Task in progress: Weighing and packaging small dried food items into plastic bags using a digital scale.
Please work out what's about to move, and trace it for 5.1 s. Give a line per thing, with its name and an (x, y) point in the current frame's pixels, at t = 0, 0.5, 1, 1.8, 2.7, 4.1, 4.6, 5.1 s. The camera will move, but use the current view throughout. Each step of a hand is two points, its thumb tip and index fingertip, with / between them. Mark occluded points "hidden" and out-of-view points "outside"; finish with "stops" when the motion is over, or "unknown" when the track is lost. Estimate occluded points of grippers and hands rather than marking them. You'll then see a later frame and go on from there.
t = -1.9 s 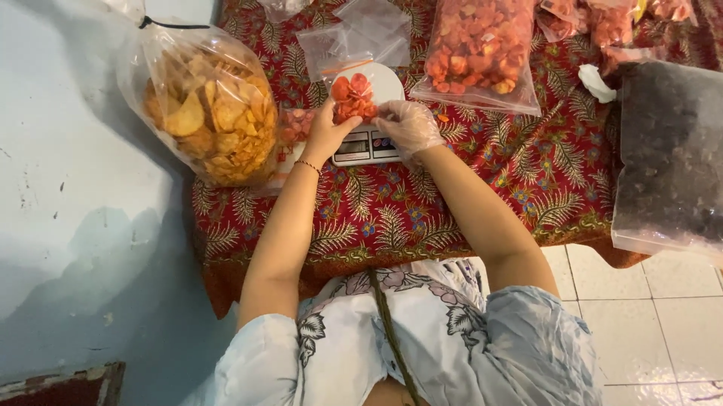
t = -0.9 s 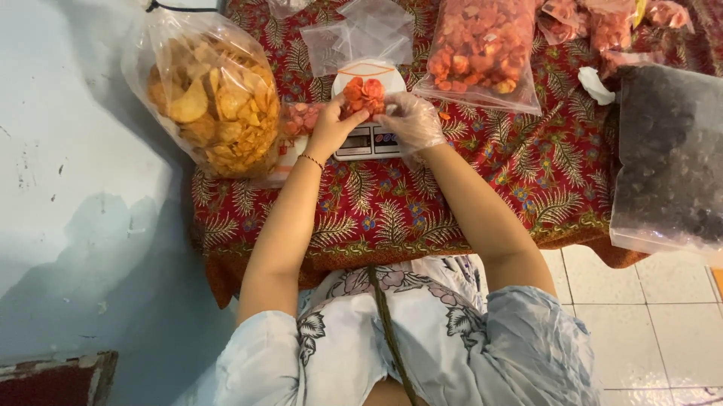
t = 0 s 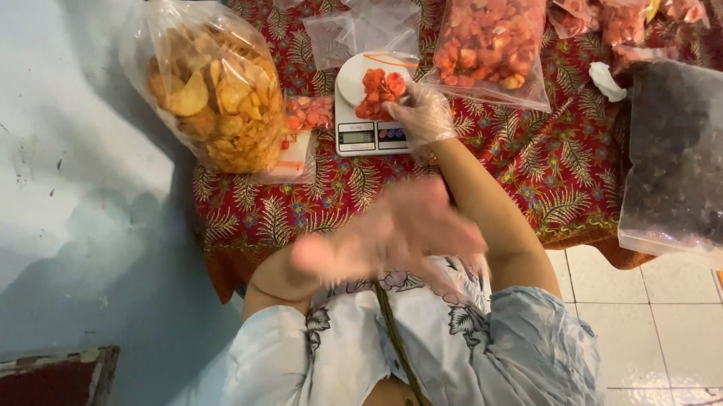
small zip bag of red snacks: (382, 90) (380, 93) (381, 90) (382, 82) (367, 76) (374, 79) stops
left hand: (330, 153)/(392, 88) (366, 148)/(380, 57) (413, 143)/(380, 37) (378, 95)/(377, 80) (341, 103)/(355, 66) (355, 84)/(348, 65) (359, 90)/(353, 57) (361, 87)/(361, 55)
right hand: (389, 106)/(389, 90) (388, 106)/(390, 93) (395, 98)/(395, 95) (402, 87)/(398, 78) (415, 89)/(407, 74) (492, 101)/(494, 115) (490, 97)/(487, 110) (463, 100)/(474, 77)

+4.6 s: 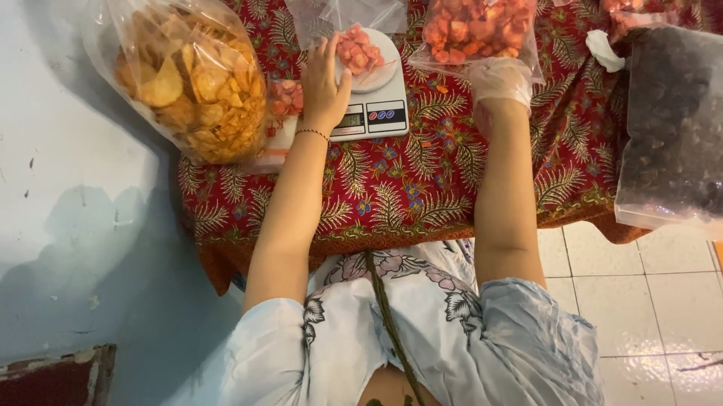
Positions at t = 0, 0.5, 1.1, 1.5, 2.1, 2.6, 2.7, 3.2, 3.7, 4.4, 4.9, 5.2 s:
red snack piece: hidden hidden hidden hidden hidden hidden hidden (445, 64) (387, 82) hidden hidden hidden
left hand: (344, 68)/(335, 32) (345, 65)/(343, 30) (319, 54)/(306, 22) (319, 54)/(301, 23) (319, 55)/(301, 24) (322, 54)/(303, 26) (321, 55)/(304, 27) (326, 58)/(308, 29) (351, 76)/(341, 52) (366, 82)/(360, 80) (371, 81)/(369, 83) (370, 81)/(369, 84)
right hand: (480, 69)/(477, 83) (452, 74)/(464, 49) (449, 64)/(452, 61) (458, 65)/(458, 64) (465, 72)/(458, 63) (467, 75)/(462, 71) (464, 76)/(462, 69) (451, 68)/(444, 59) (395, 83)/(391, 83) (385, 83)/(381, 83) (375, 83)/(381, 81) (388, 85)/(384, 85)

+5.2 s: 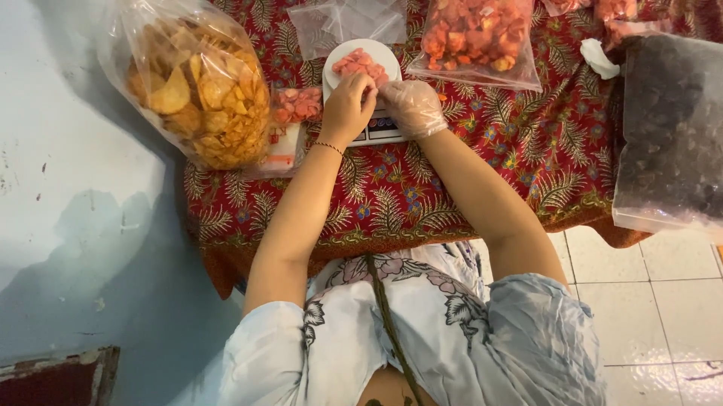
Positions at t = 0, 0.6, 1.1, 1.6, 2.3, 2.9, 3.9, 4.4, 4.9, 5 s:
left hand: (372, 90)/(370, 93) (374, 93)/(369, 96) (375, 107)/(370, 87) (343, 70)/(344, 66) (368, 88)/(359, 69) (355, 76)/(340, 50) (331, 89)/(333, 48) (360, 87)/(355, 61) (361, 92)/(354, 63) (358, 87)/(348, 57)
right hand: (389, 94)/(385, 93) (391, 103)/(383, 94) (405, 86)/(406, 86) (390, 92)/(400, 57) (384, 94)/(384, 87) (388, 87)/(388, 76) (401, 82)/(400, 72) (399, 84)/(399, 75) (399, 96)/(395, 96) (398, 106)/(388, 106)

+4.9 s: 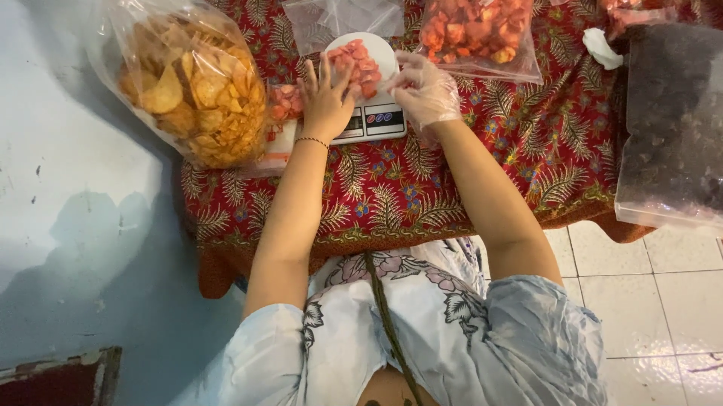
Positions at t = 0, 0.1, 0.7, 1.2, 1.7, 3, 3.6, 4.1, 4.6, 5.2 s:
left hand: (358, 87)/(350, 58) (355, 82)/(344, 52) (351, 79)/(353, 61) (353, 79)/(350, 56) (344, 75)/(336, 51) (346, 78)/(341, 49) (348, 79)/(339, 49) (355, 83)/(344, 51) (349, 85)/(349, 57) (344, 83)/(341, 52)
right hand: (396, 92)/(391, 92) (394, 102)/(384, 102) (385, 100)/(376, 87) (376, 99)/(367, 82) (399, 88)/(393, 87) (385, 100)/(379, 88) (385, 97)/(381, 90) (381, 100)/(375, 80) (380, 100)/(374, 79) (388, 103)/(373, 83)

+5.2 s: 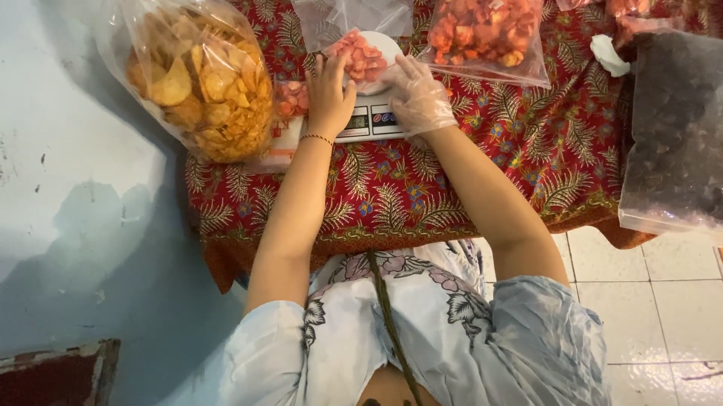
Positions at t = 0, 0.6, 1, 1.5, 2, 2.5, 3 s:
red snack piece: hidden hidden hidden hidden hidden (439, 70) (386, 83)
left hand: (351, 81)/(349, 50) (348, 80)/(347, 50) (349, 80)/(351, 52) (348, 81)/(350, 52) (358, 72)/(346, 45) (372, 87)/(357, 63) (374, 93)/(362, 84)
right hand: (394, 102)/(381, 81) (417, 91)/(410, 89) (472, 76)/(462, 70) (437, 70)/(450, 55) (444, 61)/(441, 68) (440, 69)/(438, 69) (393, 85)/(392, 87)

